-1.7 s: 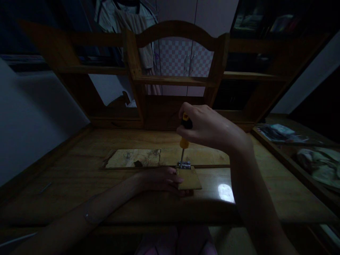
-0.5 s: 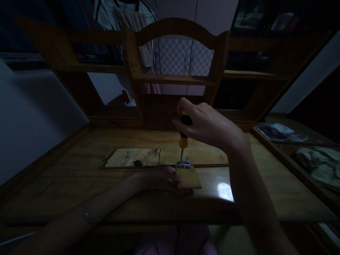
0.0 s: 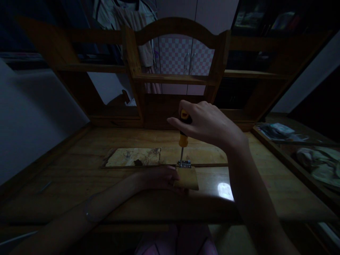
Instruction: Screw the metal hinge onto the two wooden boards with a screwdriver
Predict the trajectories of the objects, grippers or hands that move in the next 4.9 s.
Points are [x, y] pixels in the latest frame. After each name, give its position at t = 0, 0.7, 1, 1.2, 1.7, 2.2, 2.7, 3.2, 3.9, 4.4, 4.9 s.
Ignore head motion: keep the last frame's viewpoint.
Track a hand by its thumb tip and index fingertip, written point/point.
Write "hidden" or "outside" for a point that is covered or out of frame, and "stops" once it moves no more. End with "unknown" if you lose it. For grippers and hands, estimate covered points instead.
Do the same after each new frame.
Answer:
right hand: [175, 119]/[183, 118] [178, 121]/[181, 117] [178, 119]/[183, 115] [177, 119]/[184, 114] [175, 119]/[183, 114] [177, 116]/[180, 118] [180, 118]/[184, 118] [180, 117]/[186, 113] [182, 120]/[183, 119] [178, 119]/[182, 115] [176, 118]/[183, 113]

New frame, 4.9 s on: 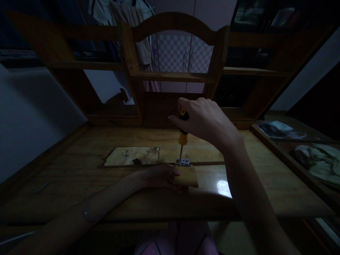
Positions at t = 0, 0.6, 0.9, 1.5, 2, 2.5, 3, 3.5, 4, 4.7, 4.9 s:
yellow and black screwdriver: [183, 135] [183, 136] [183, 137] [183, 137] [184, 135] [189, 129] [185, 130] [185, 132] [185, 132] [184, 136] [184, 136]
right hand: [174, 116]/[182, 111] [175, 117]/[181, 114] [175, 117]/[182, 116] [173, 116]/[182, 114] [174, 116]/[184, 113] [181, 108]/[191, 108] [179, 108]/[189, 108] [177, 111]/[188, 110] [176, 111]/[187, 110] [176, 121]/[186, 119] [175, 120]/[189, 120]

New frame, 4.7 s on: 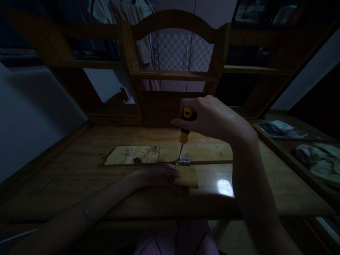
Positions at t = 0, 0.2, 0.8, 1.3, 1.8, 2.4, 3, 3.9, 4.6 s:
yellow and black screwdriver: [184, 135] [185, 135] [184, 134] [181, 134] [182, 135] [185, 133] [196, 123] [233, 113] [230, 106]
left hand: [182, 176]/[187, 179] [182, 176]/[187, 180] [183, 176]/[187, 180] [182, 176]/[187, 179] [182, 176]/[187, 178] [183, 176]/[187, 179] [183, 177]/[184, 181] [171, 200]/[168, 213] [76, 187]/[66, 179]
right hand: [176, 120]/[186, 118] [175, 119]/[189, 119] [179, 118]/[183, 115] [174, 122]/[177, 114] [177, 125]/[176, 117] [182, 119]/[180, 117] [194, 108]/[193, 108] [240, 90]/[235, 92] [235, 80]/[235, 83]

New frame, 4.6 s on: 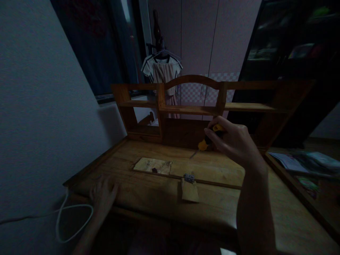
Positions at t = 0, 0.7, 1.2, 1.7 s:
yellow and black screwdriver: [206, 142] [211, 161] [221, 195] hidden
right hand: [206, 131]/[209, 131] [218, 165]/[214, 165] [213, 197]/[214, 198] unknown

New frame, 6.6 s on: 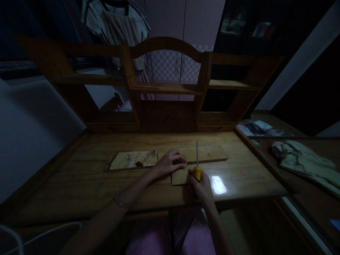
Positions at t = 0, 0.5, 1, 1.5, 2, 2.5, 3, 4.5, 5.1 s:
yellow and black screwdriver: [198, 174] [197, 173] [198, 173] [198, 173] [197, 173] [198, 171] [198, 172] [199, 154] [198, 156]
left hand: [185, 166]/[186, 163] [186, 161]/[185, 158] [170, 182]/[167, 176] [179, 184]/[174, 167] [177, 185]/[172, 164] [177, 183]/[174, 165] [176, 183]/[176, 170] stops
right hand: [189, 174]/[189, 172] [189, 175]/[189, 172] [189, 175]/[190, 172] [189, 175]/[189, 172] [188, 175]/[191, 173] [188, 174]/[191, 172] [189, 175]/[189, 172] [198, 155]/[209, 145] [198, 157]/[209, 147]

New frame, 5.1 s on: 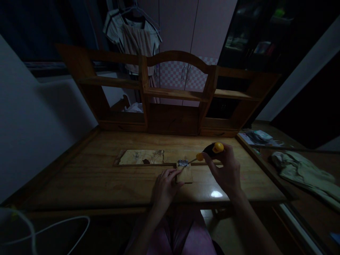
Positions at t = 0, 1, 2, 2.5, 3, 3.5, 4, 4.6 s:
yellow and black screwdriver: [205, 154] [204, 154] [204, 152] [202, 144] [198, 143] [197, 144] [193, 145] [193, 145]
right hand: [205, 155]/[215, 147] [203, 156]/[213, 147] [203, 153]/[214, 145] [200, 139]/[208, 130] [200, 139]/[197, 130] [200, 138]/[197, 131] [186, 136]/[188, 131] [194, 137]/[188, 126]

